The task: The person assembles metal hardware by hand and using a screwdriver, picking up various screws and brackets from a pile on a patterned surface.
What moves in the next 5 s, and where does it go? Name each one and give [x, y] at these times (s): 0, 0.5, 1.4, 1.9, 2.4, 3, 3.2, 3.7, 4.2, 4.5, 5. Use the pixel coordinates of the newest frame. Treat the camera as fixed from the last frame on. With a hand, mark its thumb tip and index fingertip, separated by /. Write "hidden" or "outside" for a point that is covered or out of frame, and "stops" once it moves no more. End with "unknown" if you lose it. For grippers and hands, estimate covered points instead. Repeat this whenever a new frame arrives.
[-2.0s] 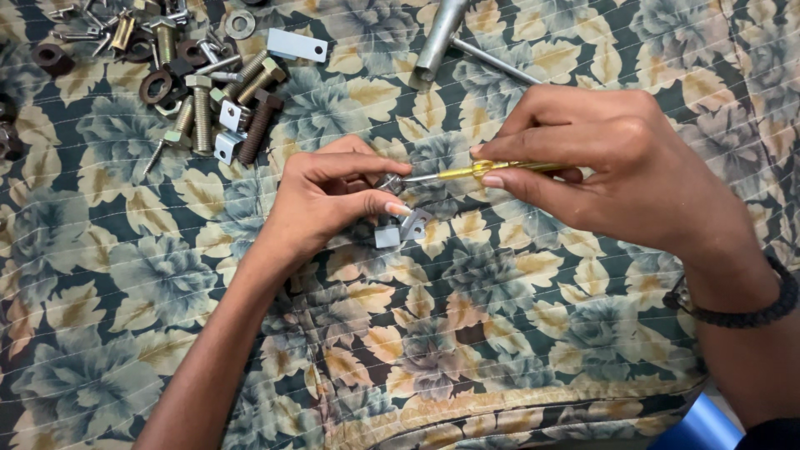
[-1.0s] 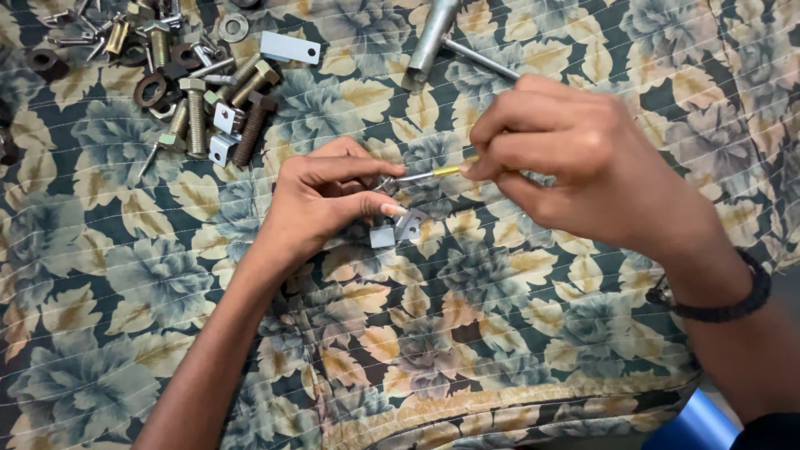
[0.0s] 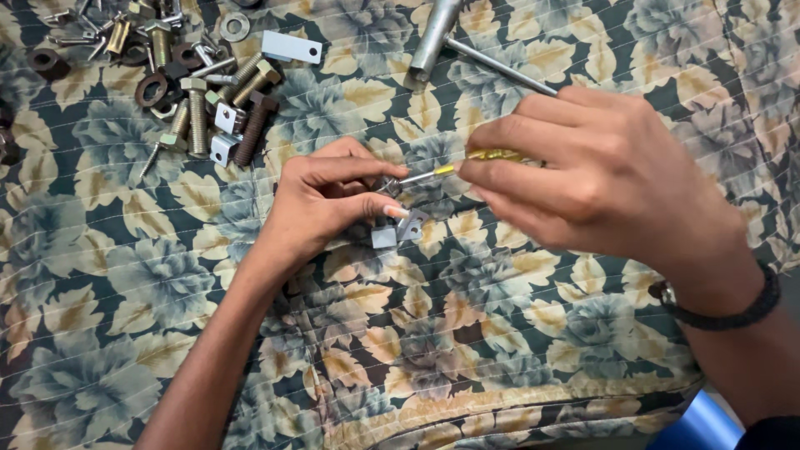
yellow-handled screwdriver: [490, 156] [495, 165] [477, 130] [485, 127] [476, 159] [497, 113] [488, 117] [480, 117] [481, 122] stops
right hand: [484, 179]/[469, 170] [496, 183]/[503, 153] [505, 108]/[492, 76] [552, 78]/[536, 41] [534, 99]/[518, 95] [597, 66]/[571, 41] [573, 83]/[552, 52] [553, 92]/[538, 59] [551, 93]/[545, 63] [555, 94]/[544, 64] [540, 99]/[539, 67]

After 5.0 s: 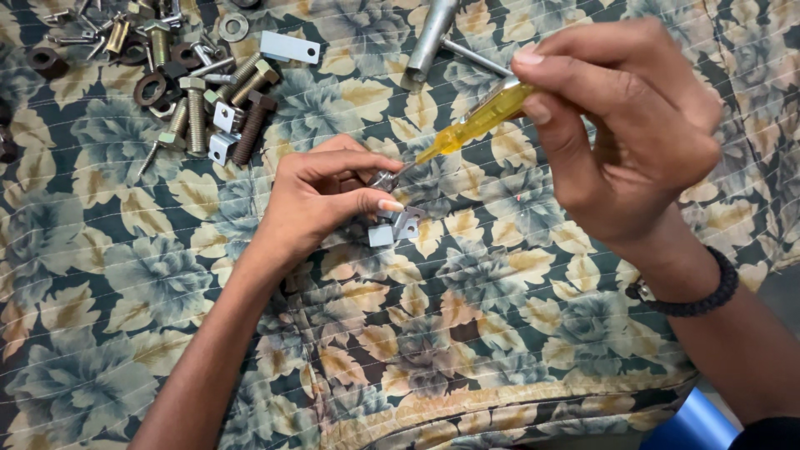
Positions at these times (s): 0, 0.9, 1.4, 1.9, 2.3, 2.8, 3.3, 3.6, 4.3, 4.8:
yellow-handled screwdriver: [476, 122] [479, 124] [474, 135] [474, 124] [477, 133] [556, 142] [458, 179] [457, 176] [458, 152] [507, 107]
small round metal component: [384, 181] [385, 181] [384, 181] [382, 180] [382, 181] [387, 176] [389, 177] [389, 178] [392, 174] [378, 154]
left hand: [390, 206]/[395, 163] [392, 207]/[397, 165] [391, 207]/[395, 164] [389, 206]/[394, 163] [390, 208]/[394, 164] [392, 198]/[393, 146] [391, 193]/[390, 162] [393, 192]/[392, 168] [394, 187]/[391, 165] [379, 166]/[385, 140]
right hand: [534, 97]/[533, 66] [543, 98]/[559, 70] [544, 103]/[555, 76] [527, 115]/[534, 88] [539, 115]/[543, 81] [561, 59]/[526, 84] [410, 178]/[412, 168] [409, 176]/[411, 165] [418, 150]/[423, 141] [462, 99]/[464, 98]

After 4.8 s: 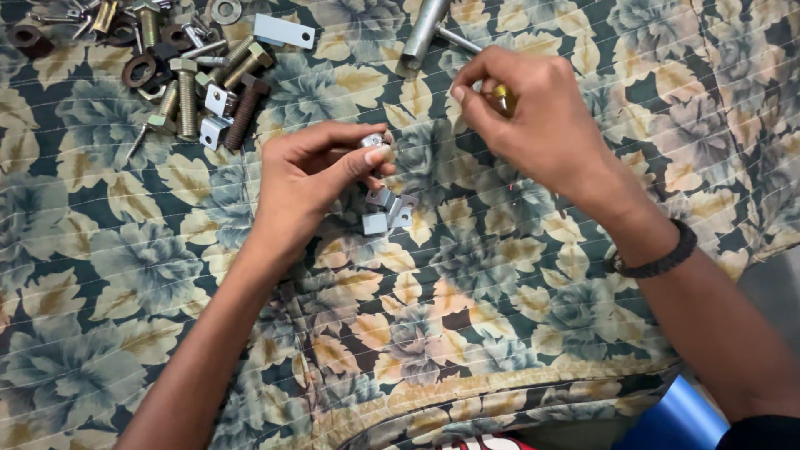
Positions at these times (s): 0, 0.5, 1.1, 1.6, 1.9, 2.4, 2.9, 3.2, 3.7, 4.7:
yellow-handled screwdriver: [502, 98] hidden hidden [477, 134] [478, 122] [479, 101] stops
small round metal component: [374, 143] [375, 154] [383, 158] [378, 156] [377, 156] [378, 168] [382, 162] [387, 157] [384, 161] [389, 165]
left hand: [375, 154]/[381, 129] [371, 164]/[375, 134] [373, 166]/[378, 141] [365, 156]/[380, 136] [359, 153]/[376, 133] [366, 168]/[373, 153] [366, 162]/[366, 166] [375, 167]/[370, 164] [386, 171]/[376, 135] [371, 153]/[373, 179]
right hand: [458, 89]/[460, 88] [401, 144]/[404, 105] [404, 162]/[402, 146] [426, 119]/[426, 110] [432, 99]/[425, 85] [396, 181]/[390, 152] [402, 163]/[396, 142] [404, 156]/[399, 137] [406, 159]/[398, 144] [403, 167]/[406, 150]

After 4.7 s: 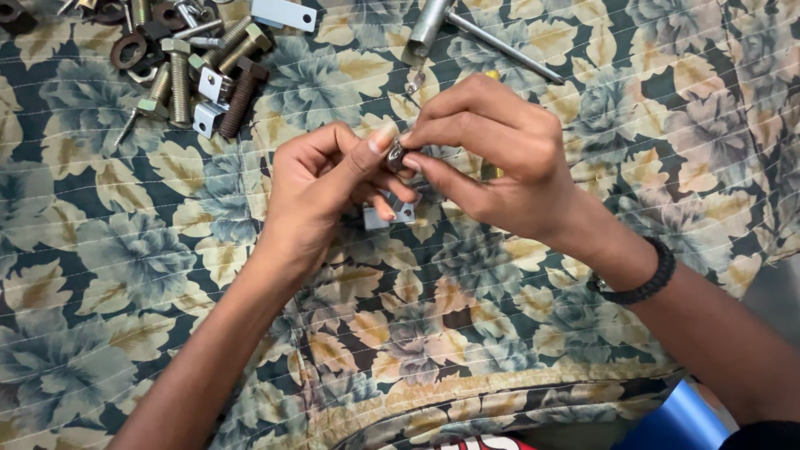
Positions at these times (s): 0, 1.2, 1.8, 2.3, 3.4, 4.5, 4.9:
small round metal component: [396, 155] [409, 156] [415, 150] [404, 161] [403, 150] [405, 161] [361, 117]
left hand: [377, 141]/[378, 169] [359, 129]/[382, 148] [399, 173]/[417, 124] [399, 175]/[411, 133] [399, 178]/[408, 122] [405, 185]/[410, 139] [364, 140]/[358, 99]
right hand: [411, 158]/[415, 140] [437, 153]/[441, 155] [434, 155]/[445, 153] [431, 162]/[428, 162] [414, 164]/[433, 150] [420, 172]/[428, 146] [428, 127]/[436, 112]

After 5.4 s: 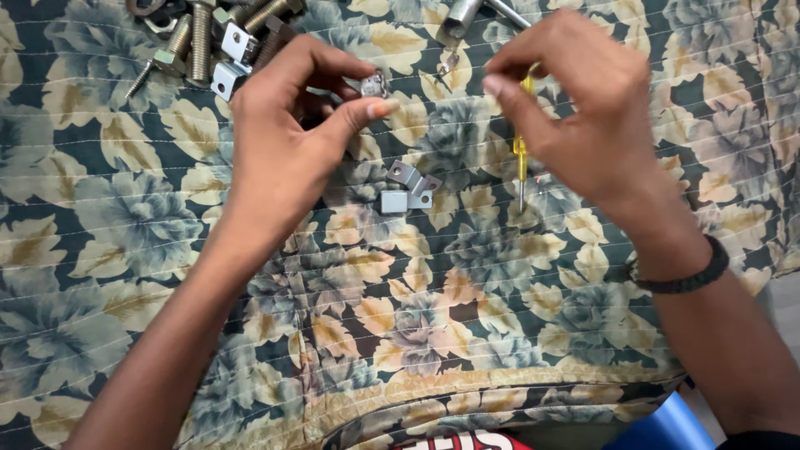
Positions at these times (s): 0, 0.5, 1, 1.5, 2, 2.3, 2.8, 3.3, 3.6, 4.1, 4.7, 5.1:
small round metal component: [374, 87] [411, 115] [415, 128] [429, 126] [439, 134] [442, 141] [439, 145] [443, 147] [443, 143] [443, 139] [453, 131] [449, 138]
tiny metal terminal clip: [446, 65] [446, 65] [442, 78] [457, 97] [452, 124] hidden hidden hidden hidden hidden hidden hidden
left hand: [388, 103]/[366, 76] [405, 132]/[403, 103] [417, 153]/[411, 78] [418, 149]/[422, 85] [422, 151]/[431, 98] [424, 157]/[439, 118] [426, 163]/[443, 125] [428, 161]/[438, 129] [425, 154]/[441, 119] stops
right hand: [502, 74]/[506, 70] [510, 67]/[496, 45] [467, 81]/[459, 77] [473, 98]/[476, 92] [475, 129]/[467, 116] [473, 142]/[474, 101] [465, 146]/[459, 109] [471, 147]/[469, 132] [470, 147]/[467, 131] [474, 142]/[466, 125] [476, 128]/[477, 106] [474, 134]/[475, 119]

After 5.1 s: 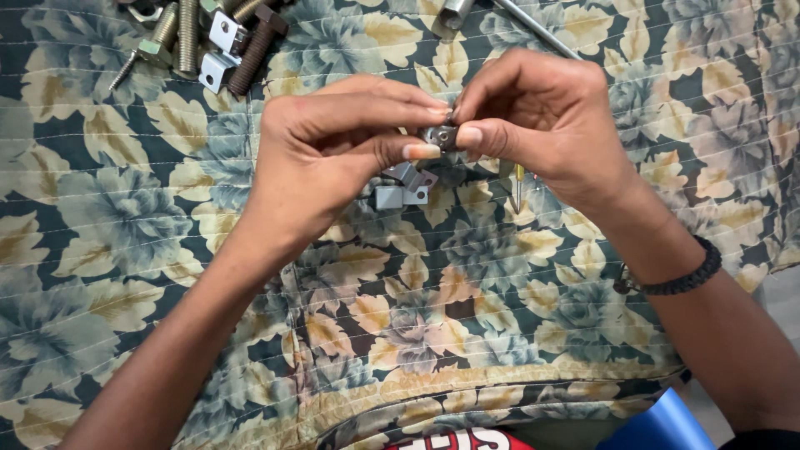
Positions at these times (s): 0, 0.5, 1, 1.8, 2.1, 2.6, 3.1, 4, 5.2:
small round metal component: [441, 138] [447, 145] [446, 145] [442, 145] [442, 147] [440, 140] [436, 153] [438, 165] [444, 178]
left hand: [419, 148]/[433, 115] [427, 155]/[442, 120] [424, 153]/[440, 122] [424, 154]/[435, 120] [425, 153]/[435, 128] [423, 146]/[433, 115] [418, 138]/[434, 117] [422, 156]/[440, 130] [427, 186]/[445, 146]
right hand: [467, 134]/[469, 117] [472, 139]/[473, 132] [472, 143]/[470, 130] [472, 147]/[465, 130] [470, 146]/[467, 132] [464, 150]/[465, 122] [448, 165]/[450, 123] [464, 170]/[466, 150] [468, 195]/[474, 163]

